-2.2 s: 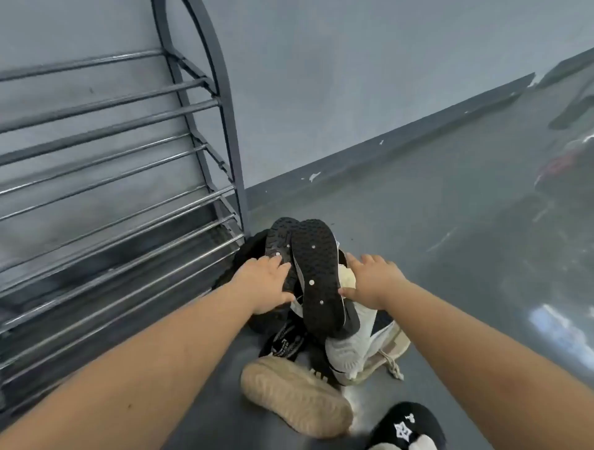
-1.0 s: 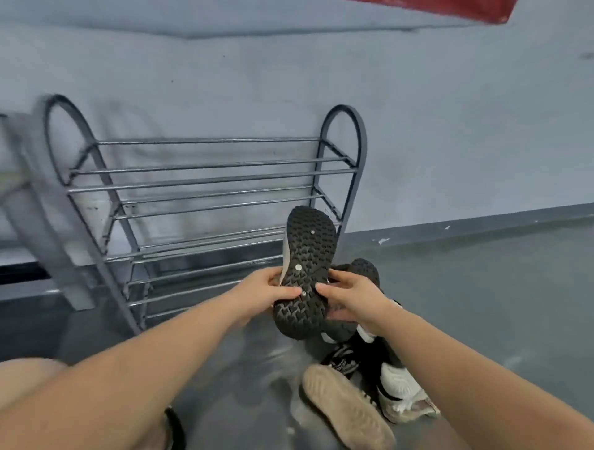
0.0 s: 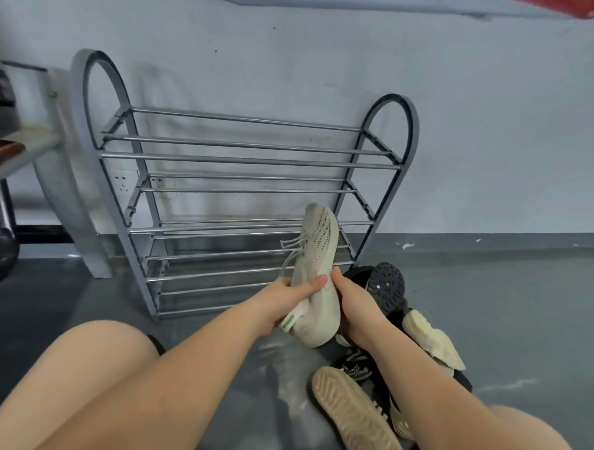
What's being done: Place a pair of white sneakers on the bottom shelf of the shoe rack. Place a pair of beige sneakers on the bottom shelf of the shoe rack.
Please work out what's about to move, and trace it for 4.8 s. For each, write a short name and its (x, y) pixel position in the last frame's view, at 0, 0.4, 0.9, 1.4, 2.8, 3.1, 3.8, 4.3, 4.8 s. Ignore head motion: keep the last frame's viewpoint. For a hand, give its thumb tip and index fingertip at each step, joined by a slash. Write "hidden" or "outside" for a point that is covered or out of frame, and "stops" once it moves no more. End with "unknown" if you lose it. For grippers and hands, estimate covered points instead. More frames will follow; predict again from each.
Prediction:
white knit sneaker with black sole: (316, 276) (311, 280) (282, 306) (235, 311) (176, 362) stops
beige sneaker with yellowish side: (353, 410) (353, 410) (353, 410) (353, 410) (353, 410) (353, 410) (347, 415) (311, 386) (253, 350)
left hand: (334, 278)/(317, 289) (310, 288)/(295, 278) (273, 328)/(269, 305) (235, 330)/(228, 321) (276, 377)/(278, 342) (294, 395)/(302, 361) (335, 380)/(317, 360) (285, 358)/(272, 363) (239, 341)/(242, 335)
right hand: (331, 265)/(311, 277) (324, 276)/(308, 279) (286, 303)/(277, 310) (233, 308)/(232, 313) (297, 392)/(302, 352) (354, 410)/(364, 374) (346, 384)/(361, 383) (312, 375)/(323, 385) (273, 352)/(282, 344)

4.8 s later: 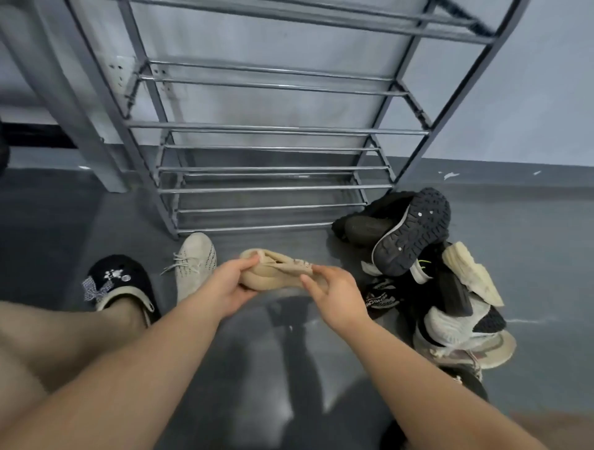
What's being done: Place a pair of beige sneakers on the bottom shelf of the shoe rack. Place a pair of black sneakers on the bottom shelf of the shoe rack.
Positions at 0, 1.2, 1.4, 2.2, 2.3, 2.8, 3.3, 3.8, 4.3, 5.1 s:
beige sneaker with yellowish side: (277, 272) (248, 287) (238, 281) (238, 269) stops
black sneaker with green accents and white midsole: (411, 231) (411, 231) (411, 231) (411, 231) (411, 231) (411, 231) (411, 231) (415, 230) (398, 234) (331, 251)
left hand: (262, 260)/(266, 255) (234, 293)/(242, 297) (224, 288)/(231, 290) (251, 296)/(241, 270) (260, 301)/(251, 271) (326, 296)/(329, 262) (368, 274)/(372, 242) (389, 252)/(372, 243) (366, 256)/(365, 244) (309, 279)/(301, 258)
right hand: (301, 274)/(310, 267) (257, 297)/(251, 293) (247, 291)/(241, 288) (264, 297)/(275, 267) (280, 301)/(289, 269) (376, 282)/(389, 243) (400, 269)/(417, 240) (396, 265)/(425, 231) (380, 258)/(402, 239) (314, 253)/(350, 251)

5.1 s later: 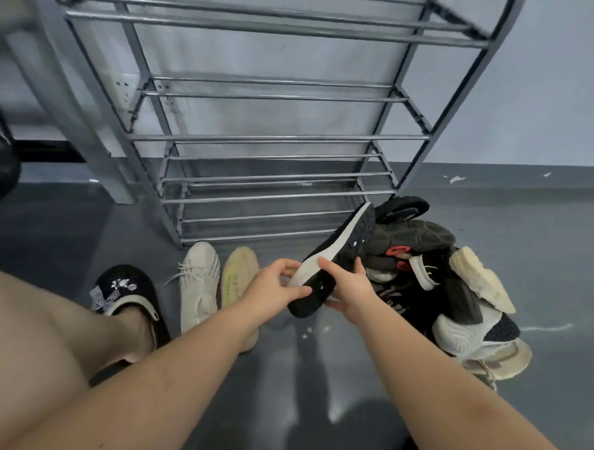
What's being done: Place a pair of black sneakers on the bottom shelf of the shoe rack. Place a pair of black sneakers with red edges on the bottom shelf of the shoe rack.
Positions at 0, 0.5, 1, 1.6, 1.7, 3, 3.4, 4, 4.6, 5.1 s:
black sneaker with green accents and white midsole: (332, 258) (308, 259) (295, 278) (284, 287) (283, 284) (285, 272) stops
black sneaker with red heel strip: (407, 238) (407, 238) (407, 238) (407, 238) (407, 238) (407, 238) (407, 238) (400, 237) (399, 245) (346, 234)
left hand: (311, 286)/(303, 265) (309, 280)/(295, 267) (279, 282)/(282, 284) (276, 288)/(275, 293) (276, 290)/(273, 292) (358, 269)/(353, 236) (372, 246)/(358, 222) (371, 230)/(349, 221) (385, 266)/(367, 252) (328, 267)/(317, 229)
right hand: (315, 260)/(354, 257) (310, 254)/(297, 262) (300, 283)/(293, 285) (297, 286)/(291, 286) (298, 284)/(292, 281) (419, 270)/(429, 242) (404, 240)/(409, 223) (387, 233)/(393, 217) (377, 233)/(387, 228) (337, 223)/(354, 229)

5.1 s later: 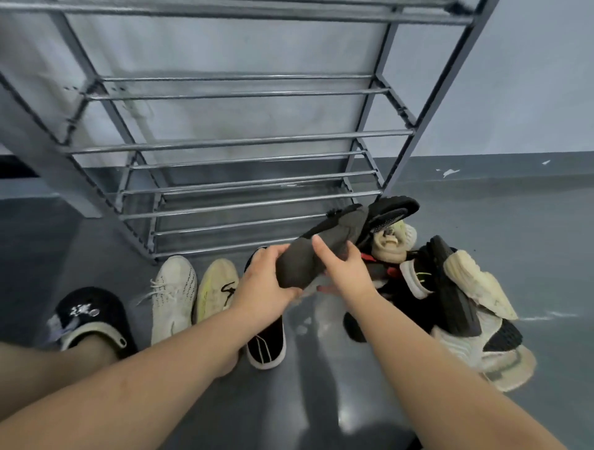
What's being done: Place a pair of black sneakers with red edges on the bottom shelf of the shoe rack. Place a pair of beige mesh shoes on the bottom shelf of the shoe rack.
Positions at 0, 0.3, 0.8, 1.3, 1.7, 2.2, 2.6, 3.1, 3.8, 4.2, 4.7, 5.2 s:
black sneaker with red heel strip: (322, 247) (303, 278) (291, 290) (303, 306) (313, 300) (309, 320) stops
beige mesh shoe with cream sole: (480, 284) (480, 284) (480, 284) (480, 284) (480, 284) (480, 284) (480, 284) (480, 284) (479, 286) (452, 280) (324, 288) (284, 249)
left hand: (303, 286)/(290, 242) (284, 308)/(293, 261) (259, 304)/(272, 311) (285, 322)/(290, 324) (305, 325)/(306, 325) (316, 306)/(313, 283) (354, 288)/(354, 255) (420, 299)/(425, 265) (462, 272)/(454, 263) (428, 279)/(435, 254) (280, 277)/(298, 262) (268, 273)/(271, 232)
right hand: (310, 236)/(334, 238) (299, 253)/(307, 262) (295, 294)/(293, 284) (317, 303)/(315, 295) (320, 305)/(329, 299) (339, 306)/(350, 280) (393, 287)/(402, 257) (478, 306)/(500, 291) (478, 280)/(481, 273) (437, 278)/(460, 253) (303, 267)/(316, 263) (313, 221)/(311, 254)

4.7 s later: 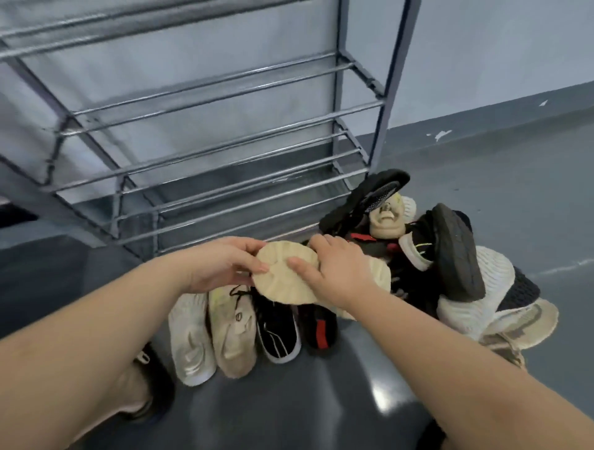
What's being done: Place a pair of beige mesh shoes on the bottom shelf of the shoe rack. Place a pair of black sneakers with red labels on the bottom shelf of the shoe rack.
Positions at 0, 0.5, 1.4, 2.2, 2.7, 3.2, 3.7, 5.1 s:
beige mesh shoe with cream sole: (320, 276) (274, 246) (295, 289) (358, 386) (377, 375) stops
black sneaker with red labels and gray sole: (456, 252) (456, 252) (456, 252) (456, 252) (456, 252) (456, 252) (456, 252) (283, 312)
left hand: (269, 274)/(288, 256) (257, 272)/(255, 232) (275, 313)/(283, 309) (338, 393)/(343, 391) (348, 365)/(341, 334) (378, 289)/(378, 255) (446, 280)/(440, 285) (263, 333)/(271, 327)
right hand: (290, 260)/(309, 254) (292, 214)/(302, 245) (296, 306)/(286, 294) (358, 417)/(352, 414) (386, 375)/(407, 356) (447, 260)/(449, 228) (454, 266)/(464, 276) (270, 336)/(277, 334)

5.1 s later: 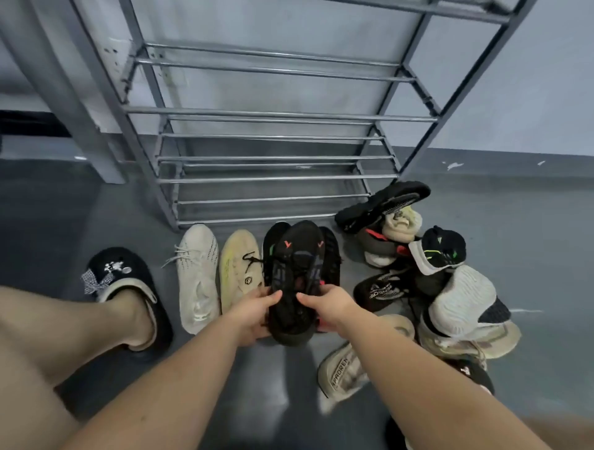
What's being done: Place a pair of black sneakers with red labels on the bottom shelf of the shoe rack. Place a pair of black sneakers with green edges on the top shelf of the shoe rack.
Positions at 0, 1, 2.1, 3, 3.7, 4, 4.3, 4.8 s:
black sneaker with red labels and gray sole: (297, 282) (310, 349) (272, 365) stops
black sneaker with green accents and white midsole: (437, 251) (437, 251) (437, 251) (437, 251) (445, 248) (430, 247) (399, 255) (325, 279)
left hand: (283, 294)/(288, 292) (287, 354)/(300, 341) (300, 332)/(297, 308) (410, 267)/(403, 250) (422, 251)/(412, 237) (399, 259)/(392, 244) (373, 281)/(362, 266) (313, 293)/(315, 295)
right hand: (291, 298)/(295, 298) (344, 303)/(360, 330) (319, 342)/(328, 316) (431, 285)/(448, 260) (439, 248)/(430, 267) (429, 244)/(413, 257) (395, 259)/(389, 269) (323, 285)/(328, 290)

